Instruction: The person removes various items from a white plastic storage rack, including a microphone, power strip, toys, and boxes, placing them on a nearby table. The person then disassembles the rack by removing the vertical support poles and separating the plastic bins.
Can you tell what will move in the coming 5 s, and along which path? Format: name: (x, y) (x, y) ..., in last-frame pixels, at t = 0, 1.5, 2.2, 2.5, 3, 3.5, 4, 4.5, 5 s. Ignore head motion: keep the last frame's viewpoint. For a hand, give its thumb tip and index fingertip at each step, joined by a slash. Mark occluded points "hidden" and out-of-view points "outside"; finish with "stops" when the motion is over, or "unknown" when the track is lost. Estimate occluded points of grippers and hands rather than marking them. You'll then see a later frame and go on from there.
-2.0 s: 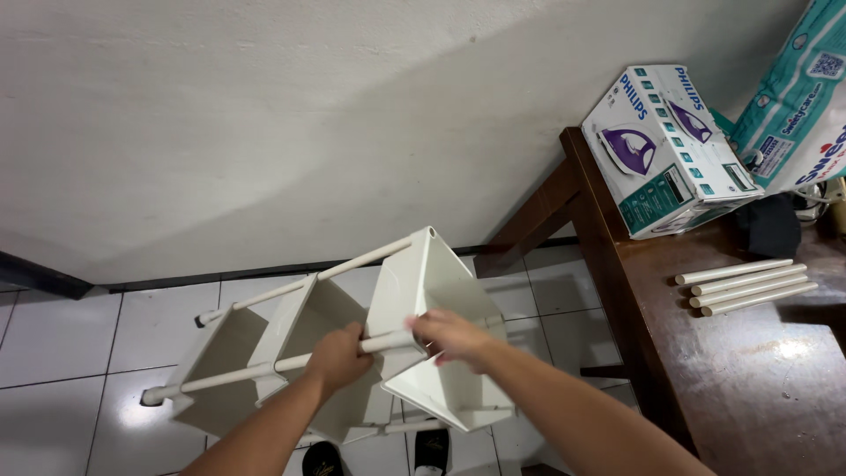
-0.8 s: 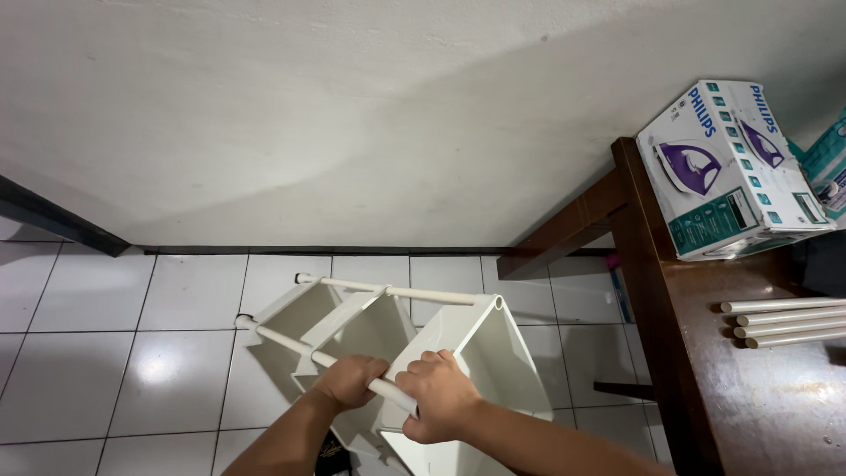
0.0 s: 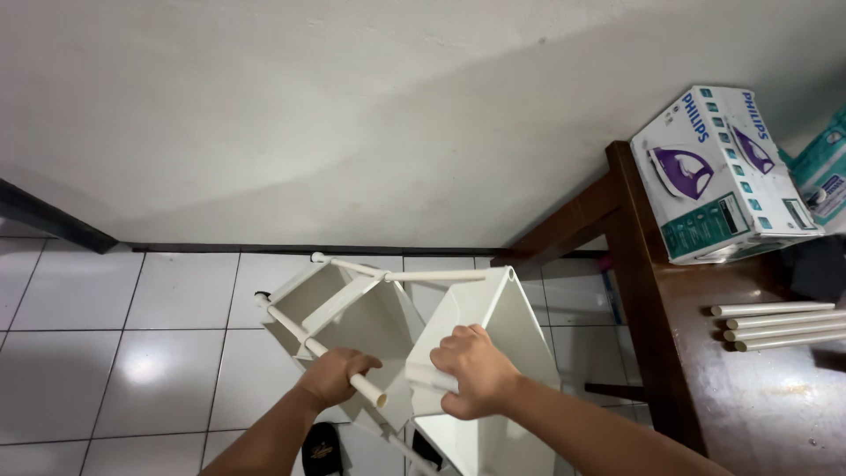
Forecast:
white plastic bin: (486, 377) (403, 347) (307, 385) (307, 377) (304, 342) (380, 296) (446, 361) (505, 335) (519, 299)
white support pole: (436, 276) (315, 286) hidden hidden hidden hidden outside outside outside
white plastic storage rack: (350, 337) (292, 381) (307, 396) (313, 402) (323, 412) stops
left hand: (361, 380)/(377, 368) (314, 298)/(316, 292) (214, 334)/(205, 320) (198, 341)/(217, 344) (128, 341)/(157, 318) (130, 334)/(138, 257) (245, 293)/(276, 296) (398, 260)/(396, 274) (423, 285)/(424, 270)
right hand: (460, 394)/(457, 376) (354, 437)/(338, 405) (422, 361)/(425, 348) (416, 352)/(418, 338) (429, 318)/(427, 305) (500, 302)/(488, 290) (581, 314)/(563, 318) (663, 353)/(636, 334) (658, 460)/(645, 403)

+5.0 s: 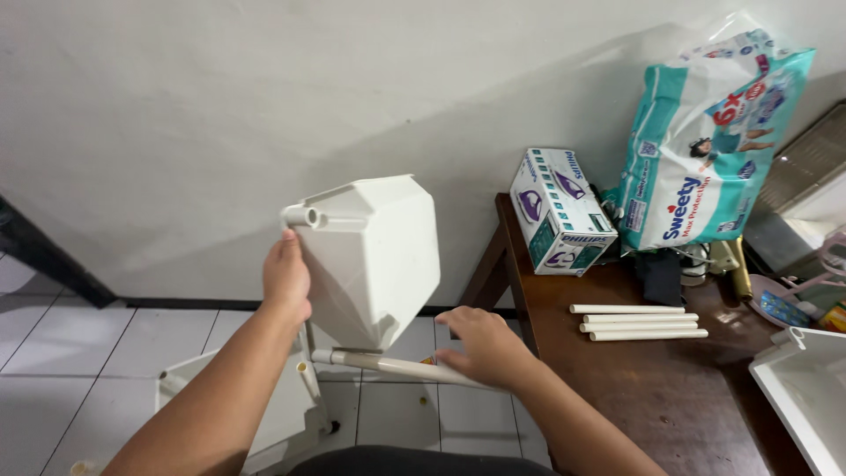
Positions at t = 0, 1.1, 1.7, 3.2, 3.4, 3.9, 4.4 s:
white plastic bin: (368, 258) (367, 308) (367, 284) (397, 285) (413, 302) (459, 309) (484, 315)
white support pole: (416, 370) (434, 345) (403, 333) (540, 344) (579, 356) (614, 337) (618, 343)
left hand: (287, 232)/(302, 236) (332, 294)/(338, 301) (328, 266)/(333, 287) (363, 259)/(366, 270) (378, 270)/(385, 277) (423, 262)/(422, 273) (457, 266)/(443, 275)
right hand: (438, 353)/(441, 321) (420, 354)/(435, 348) (412, 349)/(426, 353) (538, 343)/(532, 341) (572, 350)/(566, 352) (608, 330)/(606, 339) (605, 331)/(613, 349)

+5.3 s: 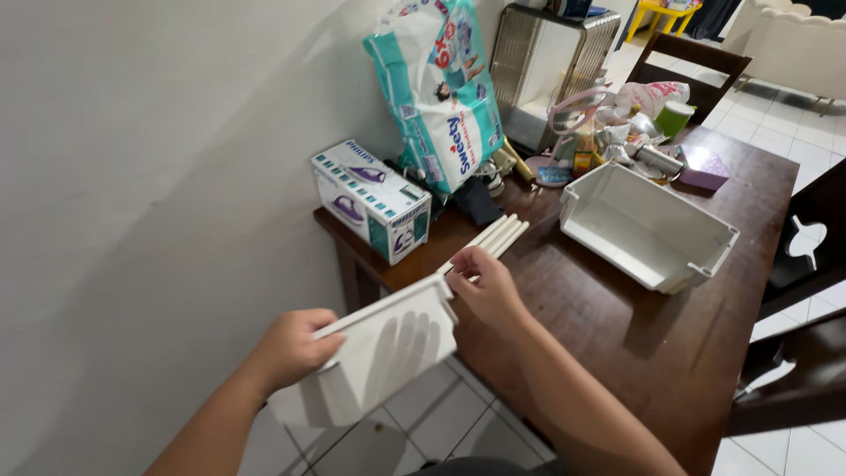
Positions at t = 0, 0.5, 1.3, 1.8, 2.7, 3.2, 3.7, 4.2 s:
white plastic bin: (373, 354) (405, 402) (588, 287) (655, 190) (642, 209) (620, 239) (616, 238) (615, 247)
white plastic bin: (645, 229) (645, 229) (645, 229) (628, 241) (607, 255) (587, 292) (584, 294) (577, 293)
left hand: (339, 339)/(337, 343) (369, 383)/(359, 368) (512, 204)/(516, 178) (560, 163)/(563, 159) (567, 180)/(569, 177) (543, 212)/(544, 205) (526, 220)/(517, 201) (492, 253)/(492, 257)
right hand: (453, 276)/(456, 265) (492, 303)/(500, 271) (722, 323)/(712, 317) (756, 248)/(756, 249) (725, 255)/(728, 257) (707, 297)/(712, 298) (704, 280)/(721, 282) (630, 288)/(639, 276)

